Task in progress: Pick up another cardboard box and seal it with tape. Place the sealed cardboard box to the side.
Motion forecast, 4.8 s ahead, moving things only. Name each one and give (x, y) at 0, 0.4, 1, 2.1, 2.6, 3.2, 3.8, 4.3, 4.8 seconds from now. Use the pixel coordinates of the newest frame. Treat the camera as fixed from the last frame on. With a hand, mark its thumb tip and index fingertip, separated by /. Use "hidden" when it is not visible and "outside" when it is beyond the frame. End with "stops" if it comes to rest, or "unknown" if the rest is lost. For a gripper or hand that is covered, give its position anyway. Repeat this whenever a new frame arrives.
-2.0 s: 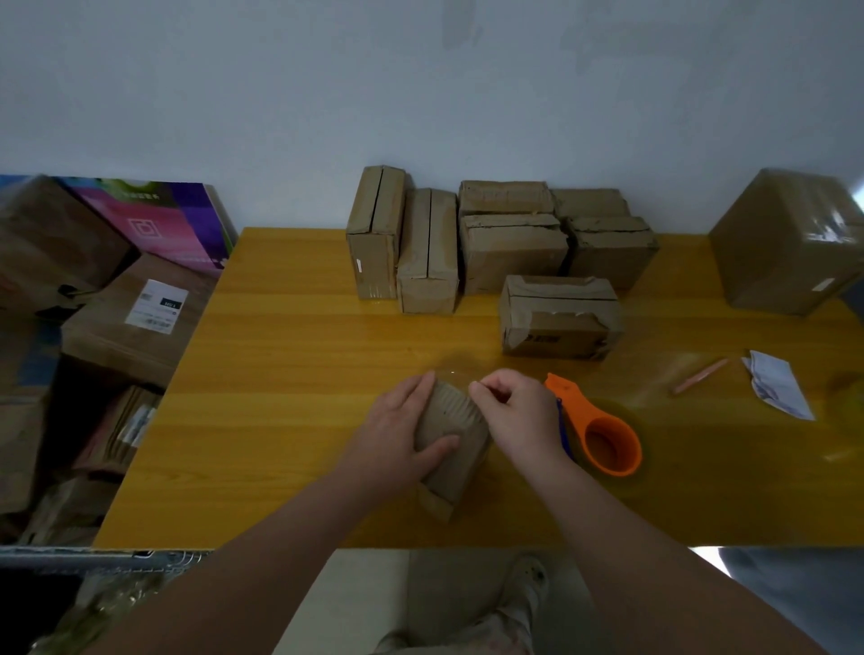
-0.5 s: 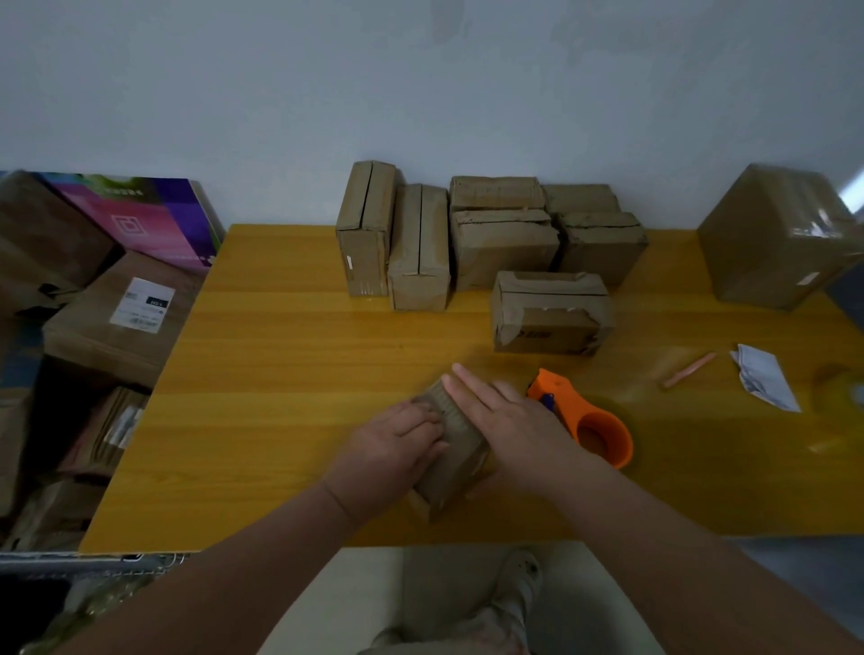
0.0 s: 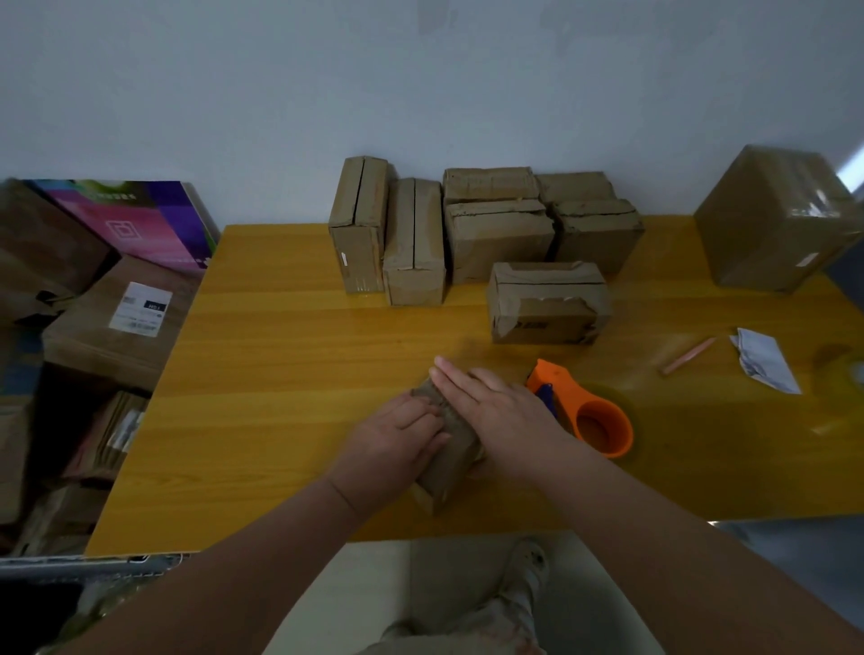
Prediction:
small cardboard box with white label strips: (447, 446) (448, 442) (454, 428) (670, 200) (670, 213) (691, 201) (681, 204) stops
small plain cardboard box: (595, 235) (595, 235) (595, 235) (595, 235) (595, 235) (595, 235) (585, 248) (596, 259) (604, 270)
cardboard box with torn tape and black print: (547, 303) (547, 303) (547, 303) (547, 303) (547, 303) (539, 305) (475, 285) stops
left hand: (448, 419)/(436, 419) (445, 427)/(438, 424) (466, 416)/(432, 328) (621, 234)/(614, 185) (597, 243)/(596, 212) (593, 306)/(599, 269) (524, 293)/(544, 253) (555, 292)/(564, 256) (560, 306)/(569, 270)
right hand: (459, 466)/(430, 362) (481, 473)/(452, 380) (506, 400)/(499, 357) (693, 208)/(719, 129) (680, 205)/(670, 157) (659, 201)/(642, 169) (608, 266)/(599, 218) (599, 287)/(597, 269) (554, 413)/(580, 396)

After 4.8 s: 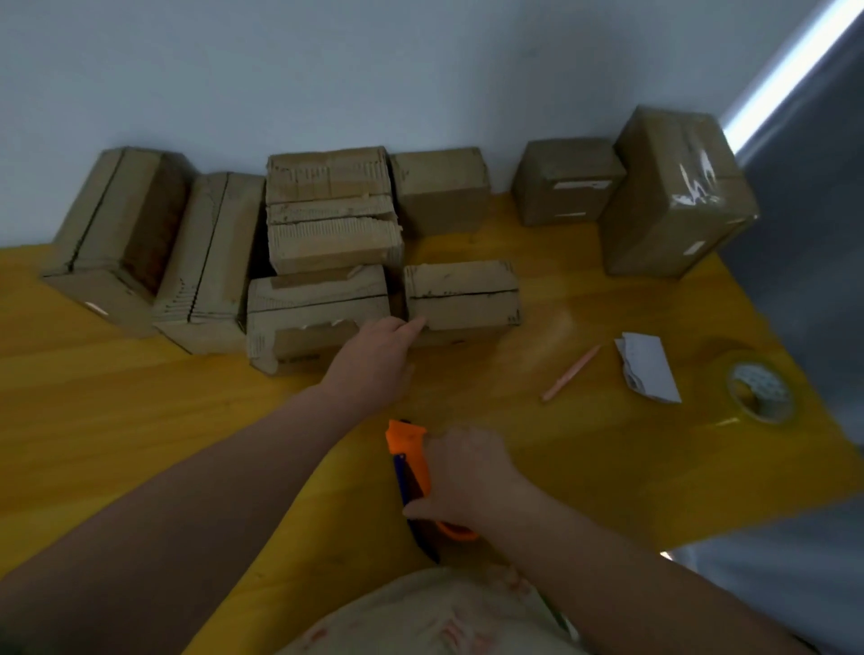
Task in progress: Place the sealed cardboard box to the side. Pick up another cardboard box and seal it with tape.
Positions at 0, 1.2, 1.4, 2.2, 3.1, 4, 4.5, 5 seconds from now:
small plain cardboard box: (462, 300) (469, 302) (470, 301) (497, 382) (488, 410) stops
orange and blue tape dispenser: (427, 492) (460, 428) (474, 412) (541, 292) (521, 336) (563, 343) (566, 349) (569, 341)
left hand: (412, 353)/(422, 302) (423, 341)/(422, 303) (426, 323)/(419, 283) (455, 415)/(460, 321) (426, 331)/(429, 336) (490, 314)/(498, 322) (495, 342)/(498, 347) (495, 340)/(498, 346)
right hand: (403, 499)/(439, 464) (443, 479)/(459, 453) (479, 397)/(501, 407) (569, 287)/(542, 256) (536, 362)/(526, 288) (602, 375)/(556, 304) (602, 388)/(558, 306) (595, 381)/(570, 298)

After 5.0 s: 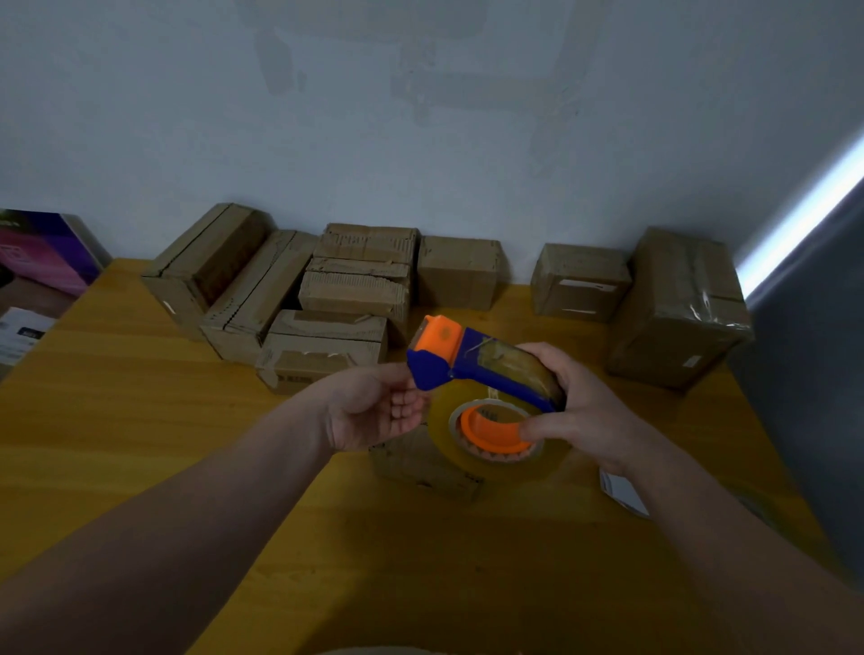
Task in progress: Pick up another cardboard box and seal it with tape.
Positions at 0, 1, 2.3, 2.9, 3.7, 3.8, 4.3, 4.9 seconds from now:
small plain cardboard box: (421, 456) (421, 456) (421, 456) (421, 456) (424, 446) (428, 445) (430, 439) (444, 438)
orange and blue tape dispenser: (489, 396) (481, 392) (477, 419) (445, 410) (440, 409) (443, 408) (499, 418) (531, 444)
left hand: (429, 382)/(432, 389) (407, 373)/(413, 368) (371, 386)/(376, 397) (374, 400)/(377, 405) (416, 454)/(397, 389) (419, 463)/(401, 362) (424, 457)/(420, 383) (453, 476)/(465, 396)
right hand: (508, 438)/(496, 358) (489, 427)/(488, 354) (500, 458)/(472, 387) (459, 433)/(449, 386) (449, 434)/(433, 366) (450, 435)/(435, 364) (498, 432)/(480, 386) (549, 481)/(514, 407)

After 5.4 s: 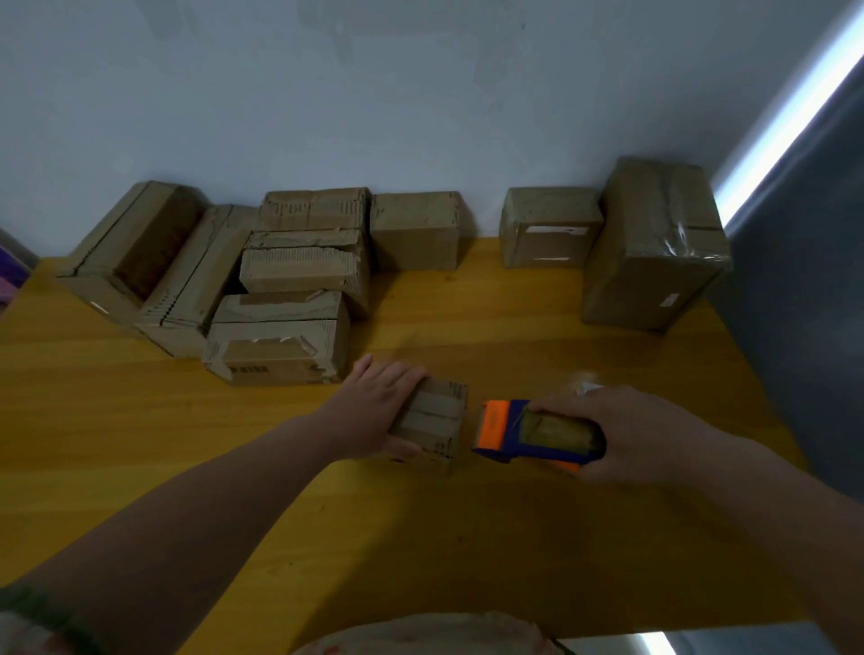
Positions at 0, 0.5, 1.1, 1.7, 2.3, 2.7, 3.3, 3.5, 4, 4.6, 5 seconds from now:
small plain cardboard box: (416, 417) (396, 413) (389, 419) (384, 427) (380, 420) (390, 410) (352, 409) stops
orange and blue tape dispenser: (543, 434) (522, 425) (534, 455) (512, 412) (511, 401) (528, 393) (517, 405) (501, 411) (498, 407) (495, 411) (492, 415)
left hand: (427, 450)/(428, 365) (466, 462)/(460, 373) (458, 456)/(463, 380) (438, 449)/(369, 353) (429, 460)/(433, 397) (402, 457)/(431, 414) (401, 380)/(401, 362) (418, 362)/(431, 392) (419, 372)/(427, 397) (421, 397)/(428, 409) (399, 380)/(417, 388)
right hand: (562, 470)/(516, 395) (516, 442)/(478, 381) (505, 440)/(498, 405) (497, 414)/(498, 351) (501, 411)/(509, 337) (523, 422)/(537, 341) (534, 475)/(520, 362) (525, 483)/(503, 369) (523, 481)/(498, 366) (522, 481)/(492, 368) (515, 482)/(487, 368)

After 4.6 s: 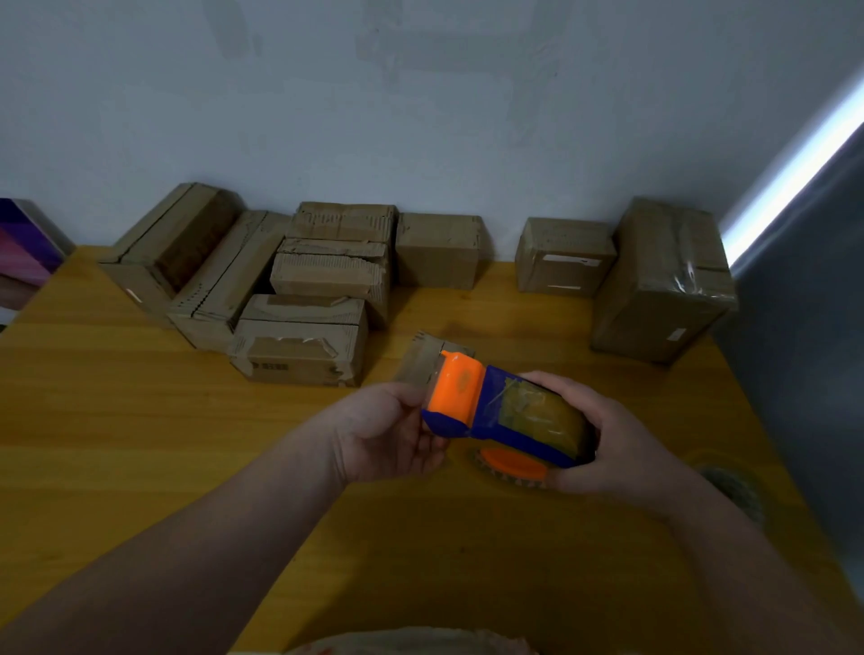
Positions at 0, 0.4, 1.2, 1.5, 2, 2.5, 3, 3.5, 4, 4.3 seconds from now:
orange and blue tape dispenser: (514, 419) (512, 421) (500, 408) (505, 403) (505, 401) (530, 402) (518, 434) (492, 443) stops
left hand: (442, 401)/(450, 412) (422, 384)/(438, 393) (406, 369)/(416, 371) (399, 358)/(406, 370) (405, 344)/(410, 356) (362, 341)/(355, 349) (373, 389)/(370, 395) (360, 399)/(351, 419) (373, 411)/(361, 431) (371, 410)/(383, 389)
right hand: (536, 488)/(515, 378) (530, 486)/(510, 376) (523, 468)/(506, 363) (525, 472)/(504, 362) (522, 467)/(506, 356) (537, 460)/(527, 359) (540, 491)/(514, 390) (511, 492)/(481, 403) (503, 496)/(478, 407) (503, 496)/(480, 411)

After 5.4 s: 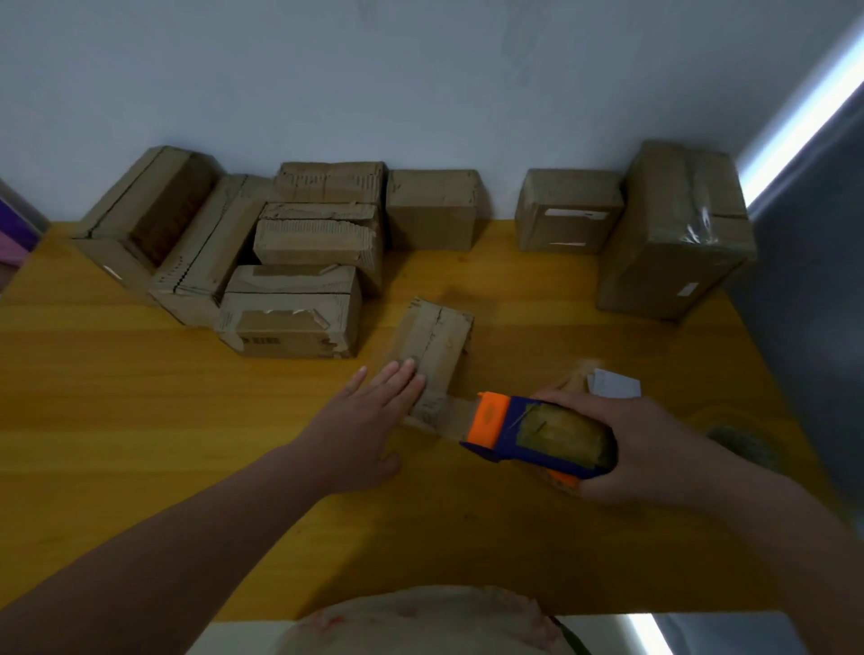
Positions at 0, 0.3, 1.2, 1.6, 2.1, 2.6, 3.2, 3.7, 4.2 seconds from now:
small plain cardboard box: (428, 361) (426, 362) (425, 366) (425, 364) (383, 407) (392, 416) (399, 415) stops
orange and blue tape dispenser: (545, 436) (500, 434) (519, 494) (500, 467) (497, 492) stops
left hand: (404, 449)/(425, 367) (409, 457)/(438, 377) (399, 426)/(440, 372) (385, 393)/(413, 356) (376, 331)/(391, 331) (390, 369)/(348, 320) (404, 381)/(378, 335) (398, 376)/(388, 330) (406, 386)/(408, 338)
right hand: (561, 490)/(527, 395) (515, 469)/(483, 398) (488, 489)/(488, 419) (503, 492)/(492, 420) (480, 468)/(481, 432) (425, 382)/(427, 366) (434, 363)/(444, 384) (426, 345)/(425, 358) (434, 347)/(433, 361)

